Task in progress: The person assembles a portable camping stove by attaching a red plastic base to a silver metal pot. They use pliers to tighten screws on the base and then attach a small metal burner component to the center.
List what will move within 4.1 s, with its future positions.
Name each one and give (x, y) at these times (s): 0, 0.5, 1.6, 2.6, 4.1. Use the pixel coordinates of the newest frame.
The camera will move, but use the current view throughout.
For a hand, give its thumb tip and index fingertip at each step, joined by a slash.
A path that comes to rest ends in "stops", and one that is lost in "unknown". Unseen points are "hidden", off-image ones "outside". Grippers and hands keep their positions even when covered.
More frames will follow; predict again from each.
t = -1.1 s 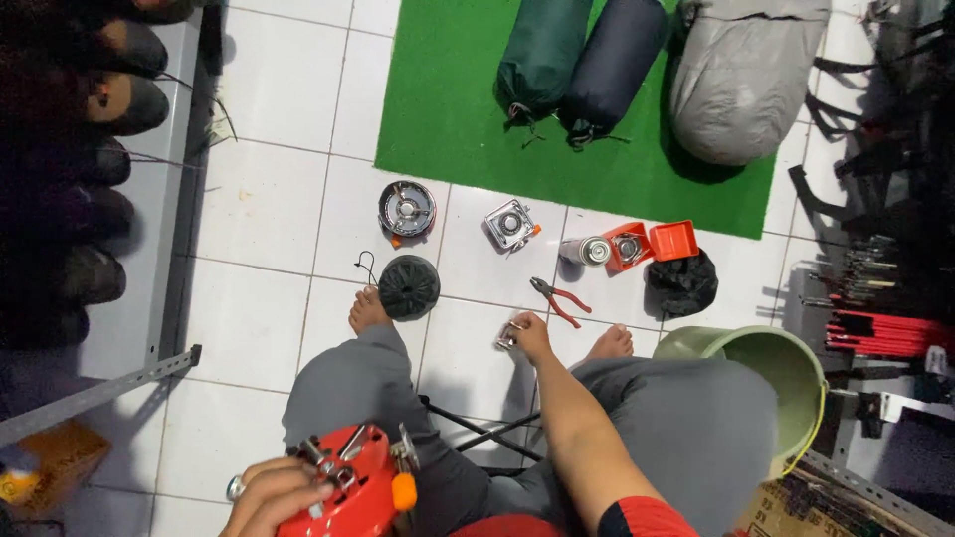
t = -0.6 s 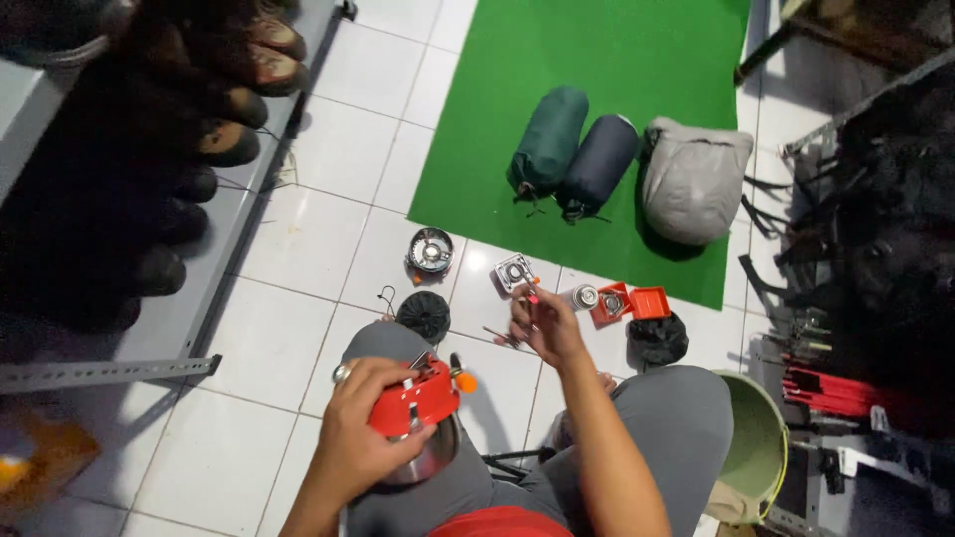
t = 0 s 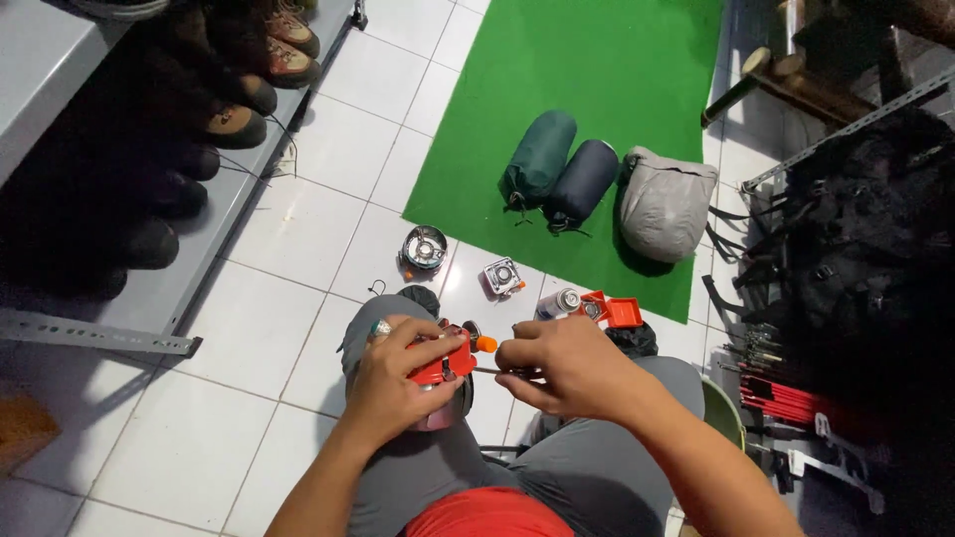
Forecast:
small metal multi-tool: (515, 373) hidden hidden hidden (483, 353)
left hand: (461, 379)/(465, 338) (456, 384)/(462, 334) (455, 383)/(456, 353) (453, 384)/(448, 348) (451, 386)/(449, 349)
right hand: (502, 379)/(505, 372) (479, 363)/(492, 351) (466, 366)/(486, 357) (491, 362)/(496, 360) (495, 382)/(485, 344)

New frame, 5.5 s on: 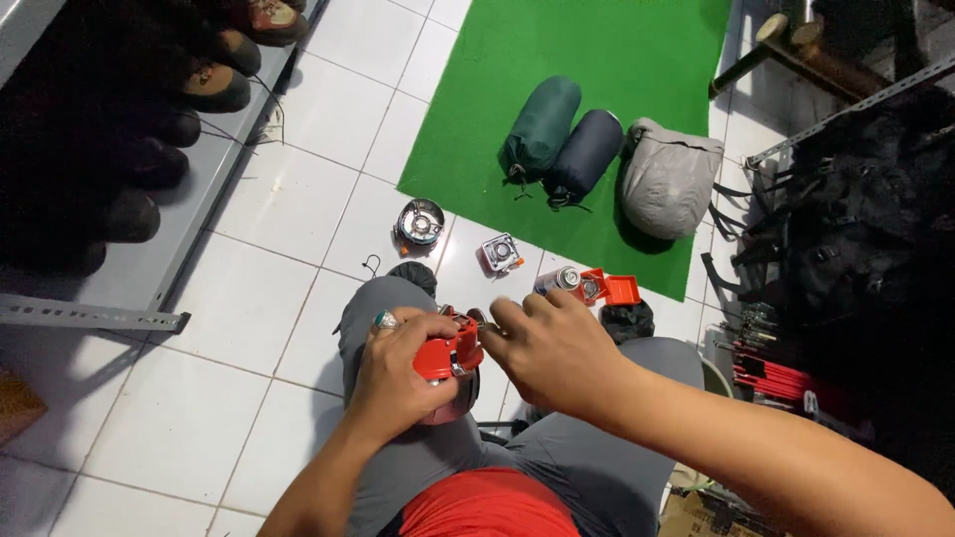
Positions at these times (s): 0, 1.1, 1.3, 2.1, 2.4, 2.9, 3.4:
small metal multi-tool: (491, 328) (552, 345) (520, 348) hidden hidden hidden hidden
left hand: (459, 375)/(455, 337) (471, 375)/(461, 328) (471, 375)/(463, 329) (469, 372)/(458, 333) (477, 373)/(458, 332) (479, 365)/(461, 336) (477, 375)/(461, 334)
right hand: (504, 343)/(496, 338) (569, 336)/(530, 324) (527, 349)/(504, 347) (470, 349)/(479, 342) (466, 350)/(483, 349) (476, 345)/(490, 352) (482, 348)/(481, 340)

